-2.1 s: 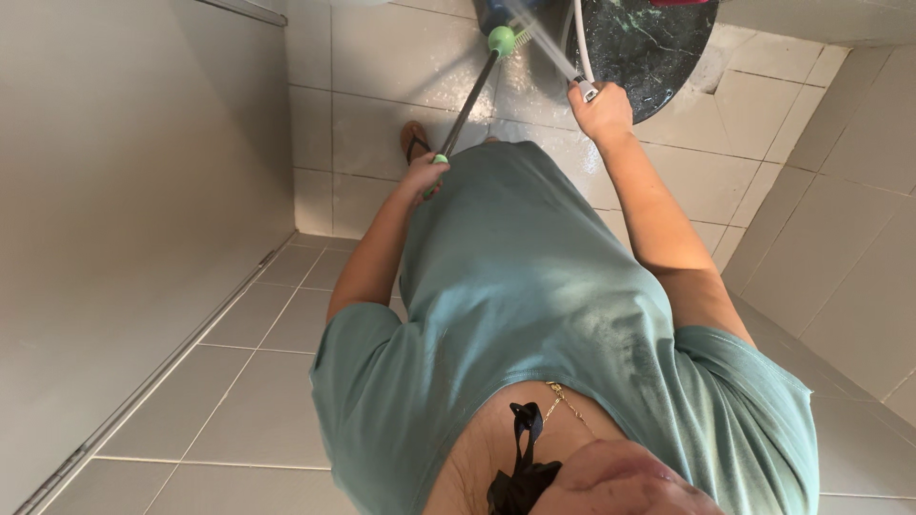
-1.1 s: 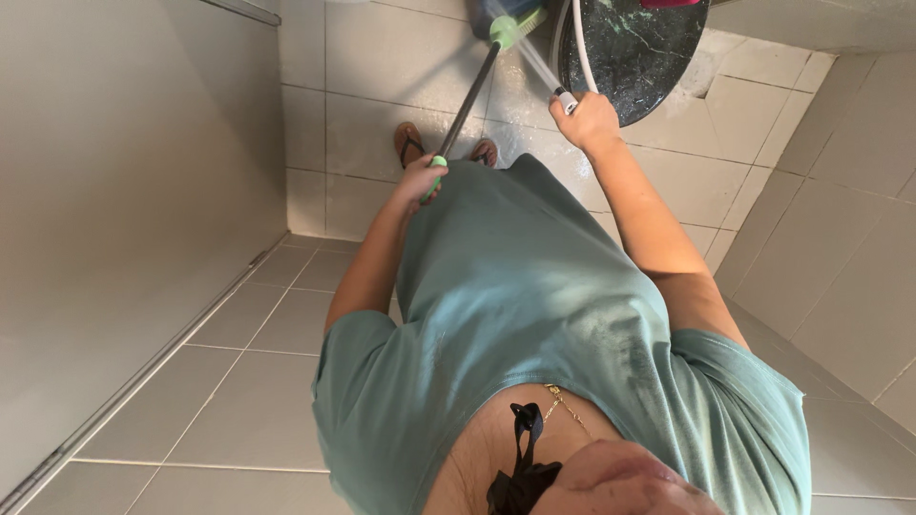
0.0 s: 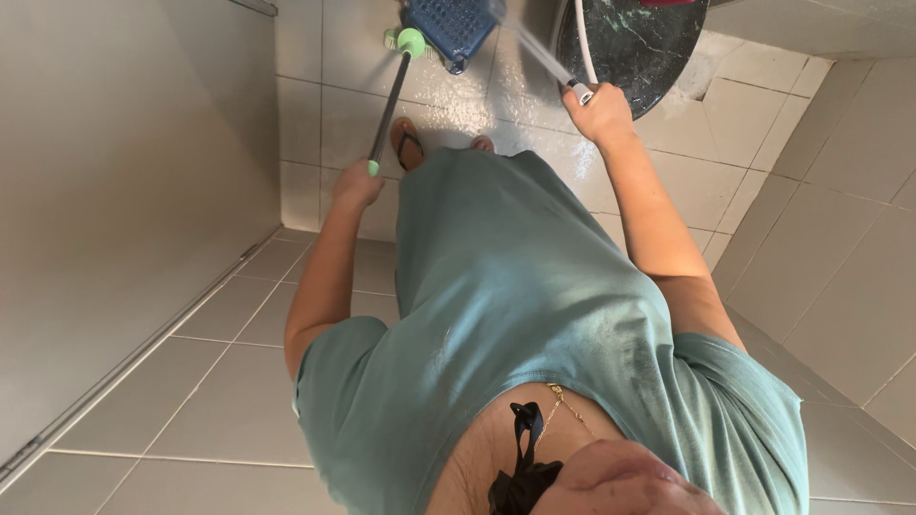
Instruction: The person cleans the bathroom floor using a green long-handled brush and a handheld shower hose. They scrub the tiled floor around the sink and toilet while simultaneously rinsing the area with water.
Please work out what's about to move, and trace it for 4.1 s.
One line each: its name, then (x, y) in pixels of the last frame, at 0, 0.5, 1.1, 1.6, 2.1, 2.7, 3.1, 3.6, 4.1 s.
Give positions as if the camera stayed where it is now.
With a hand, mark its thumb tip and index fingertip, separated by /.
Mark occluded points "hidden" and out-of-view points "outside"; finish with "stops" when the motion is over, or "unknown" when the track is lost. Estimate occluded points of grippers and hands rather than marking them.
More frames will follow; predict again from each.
green long-handled scrub brush: (394, 100) (386, 115) (390, 77) (446, 60) (393, 43) (468, 47) (490, 10) (460, 49) (375, 93)
white handheld shower sprayer with hose: (582, 93) (583, 94) (574, 81) (576, 81) (570, 88) (574, 89) (583, 94) (554, 100) (457, 103)
left hand: (379, 180)/(369, 170) (361, 191)/(353, 180) (376, 171)/(365, 151) (423, 127)/(421, 122) (398, 100)/(388, 94) (441, 123)/(437, 106) (473, 73)/(467, 36) (430, 116)/(427, 102) (377, 169)/(369, 149)
right hand: (566, 91)/(582, 103) (567, 92)/(579, 103) (558, 80)/(573, 89) (561, 79)/(577, 92) (555, 86)/(571, 98) (560, 84)/(575, 96) (571, 89)/(583, 105) (539, 100)/(560, 107) (442, 112)/(469, 110)

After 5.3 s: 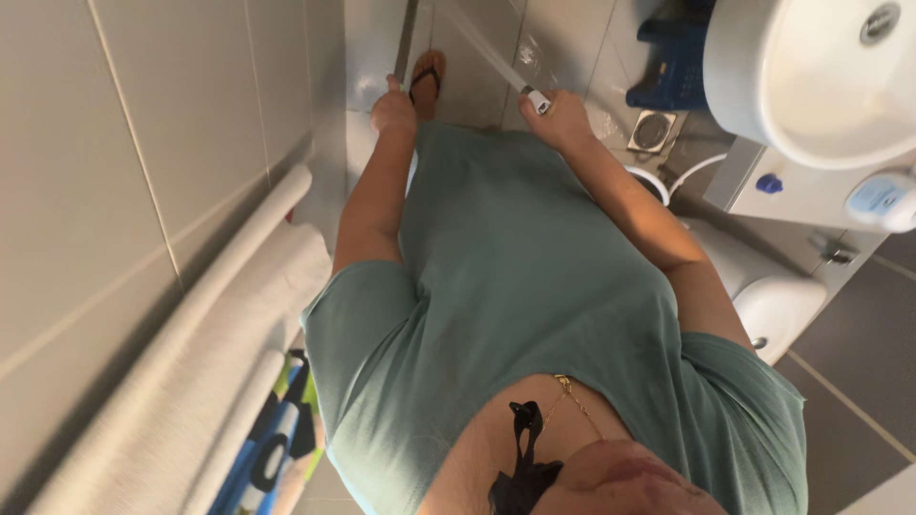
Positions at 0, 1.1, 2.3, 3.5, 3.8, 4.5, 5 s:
green long-handled scrub brush: (406, 34) (381, 48) (536, 25) (639, 110) (630, 106) (624, 93) (609, 94)
white handheld shower sprayer with hose: (537, 100) (535, 93) (611, 127) (600, 151) (599, 132) (592, 171) (583, 151)
left hand: (403, 100)/(383, 71) (403, 118)/(372, 93) (467, 61)/(470, 51) (577, 89)/(589, 98) (582, 90)/(592, 100) (583, 39)/(611, 53) (582, 35)/(601, 39)
right hand: (521, 98)/(538, 109) (518, 92)/(536, 105) (606, 114)/(603, 141) (612, 134)/(585, 151) (613, 115)/(583, 130) (610, 162)/(580, 163) (601, 141)/(570, 144)

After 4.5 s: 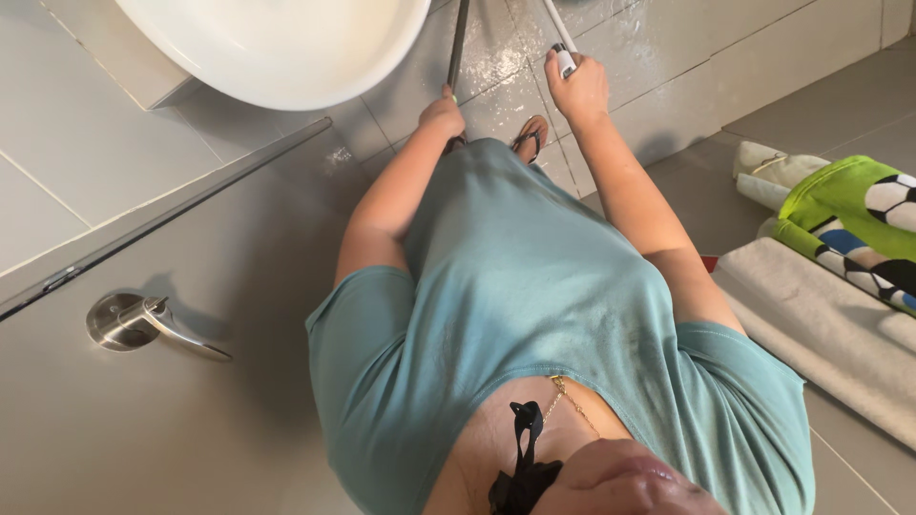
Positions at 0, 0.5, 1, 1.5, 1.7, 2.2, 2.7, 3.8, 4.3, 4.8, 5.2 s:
green long-handled scrub brush: (458, 42) (469, 55) (490, 55) (490, 47) (488, 48) (477, 63) (477, 72) (547, 124) (475, 152) (485, 195) (510, 170)
white handheld shower sprayer with hose: (565, 61) (550, 84) (518, 117) (501, 120) (501, 117) (558, 85) (616, 137) (570, 239) (493, 265) (478, 275) (482, 269)
left hand: (456, 124)/(441, 82) (454, 128)/(439, 101) (491, 106)/(479, 85) (494, 81)/(491, 60) (487, 92)/(486, 71) (476, 109)/(474, 89) (474, 125)/(464, 97) (491, 168)/(504, 139) (408, 143)/(429, 128) (435, 184)/(450, 173) (447, 175)/(455, 159)
right hand: (548, 55)/(563, 76) (534, 80)/(549, 98) (506, 117)/(522, 126) (487, 123)/(511, 130) (487, 118)/(511, 129) (546, 80)/(554, 96) (629, 111)/(616, 128) (595, 242)/(578, 236) (515, 271)/(503, 264) (496, 287)/(484, 277) (500, 276)/(486, 270)

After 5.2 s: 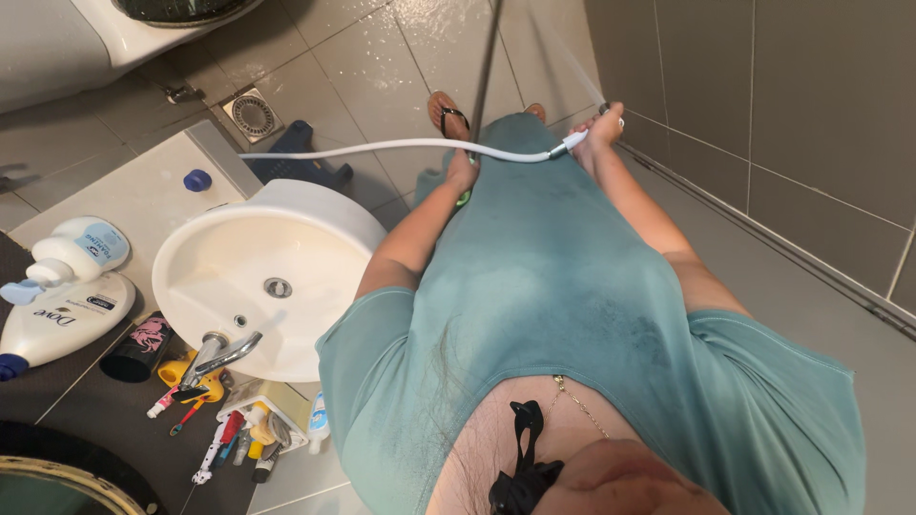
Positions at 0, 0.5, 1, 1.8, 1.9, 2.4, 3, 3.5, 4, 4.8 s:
green long-handled scrub brush: (485, 74) (423, 72) (490, 66) (430, 53) (423, 59) (425, 110) (418, 182) (437, 193) (456, 210) (474, 256)
white handheld shower sprayer with hose: (597, 126) (585, 79) (596, 82) (557, 51) (550, 40) outside outside outside outside outside
left hand: (481, 156)/(467, 141) (446, 147)/(431, 131) (479, 148)/(472, 133) (451, 147)/(438, 133) (441, 150)/(423, 131) (439, 177)/(431, 170) (462, 246)/(441, 233) (504, 283)/(473, 267) (541, 312)/(504, 293) (585, 395)/(534, 366)
right hand: (615, 101)/(600, 121) (598, 45)/(587, 74) (616, 48)/(601, 74) (565, 18)/(559, 53) (557, 2)/(549, 38) outside outside outside outside outside

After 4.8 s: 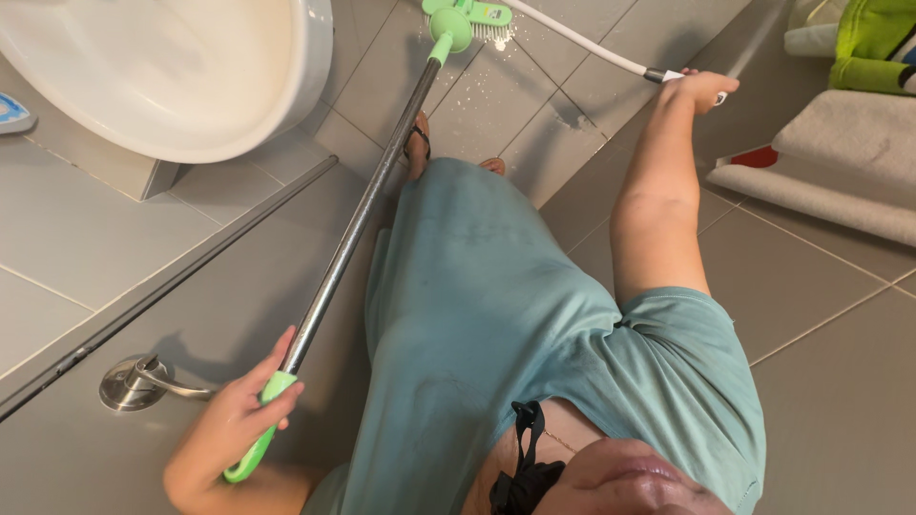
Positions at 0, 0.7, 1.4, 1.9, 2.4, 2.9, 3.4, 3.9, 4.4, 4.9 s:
green long-handled scrub brush: (366, 206) (335, 181) (472, 101) (547, 43) (581, 8) (575, 9) (550, 19) (531, 11) stops
white handheld shower sprayer with hose: (693, 86) (610, 124) (565, 169) (563, 172) (573, 155) (565, 147) (573, 174) (570, 189) (564, 163) (567, 133)
left hand: (304, 391)/(291, 330) (284, 378)/(273, 311) (446, 147)/(444, 127) (556, 69)/(553, 74) (595, 65)/(601, 49) (583, 68)/(575, 73) (541, 104)/(538, 103) (490, 85)/(485, 38) (476, 82)/(486, 30) (486, 75)/(494, 39)
right hand: (745, 82)/(706, 71) (649, 108)/(621, 109) (584, 147)/(567, 160) (586, 149)/(563, 169) (591, 134)/(567, 152) (586, 125)/(560, 142) (597, 160)/(573, 168) (600, 185)/(573, 190) (588, 149)/(565, 159) (584, 108)/(562, 124)

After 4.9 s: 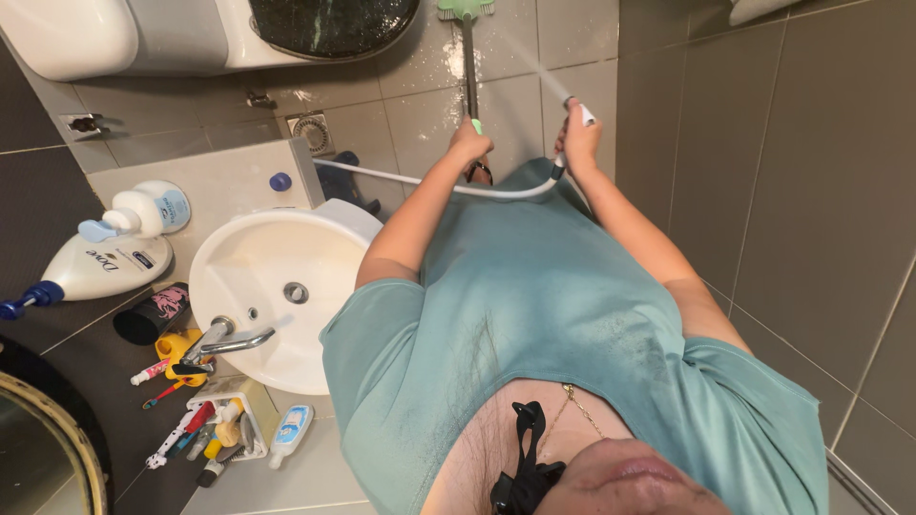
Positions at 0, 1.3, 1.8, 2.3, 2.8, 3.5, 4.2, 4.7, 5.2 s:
green long-handled scrub brush: (471, 79) outside outside outside outside outside outside outside outside
white handheld shower sprayer with hose: (578, 126) outside outside outside outside outside outside outside outside
left hand: (487, 144)/(470, 118) (499, 63)/(475, 30) (481, 47)/(469, 21) (464, 43)/(449, 11) (462, 34)/(444, 8) (462, 27)/(439, 1) (468, 18)/outside outside outside
right hand: (573, 99)/(569, 124) outside outside outside outside outside outside outside/(535, 4) outside/(538, 11)

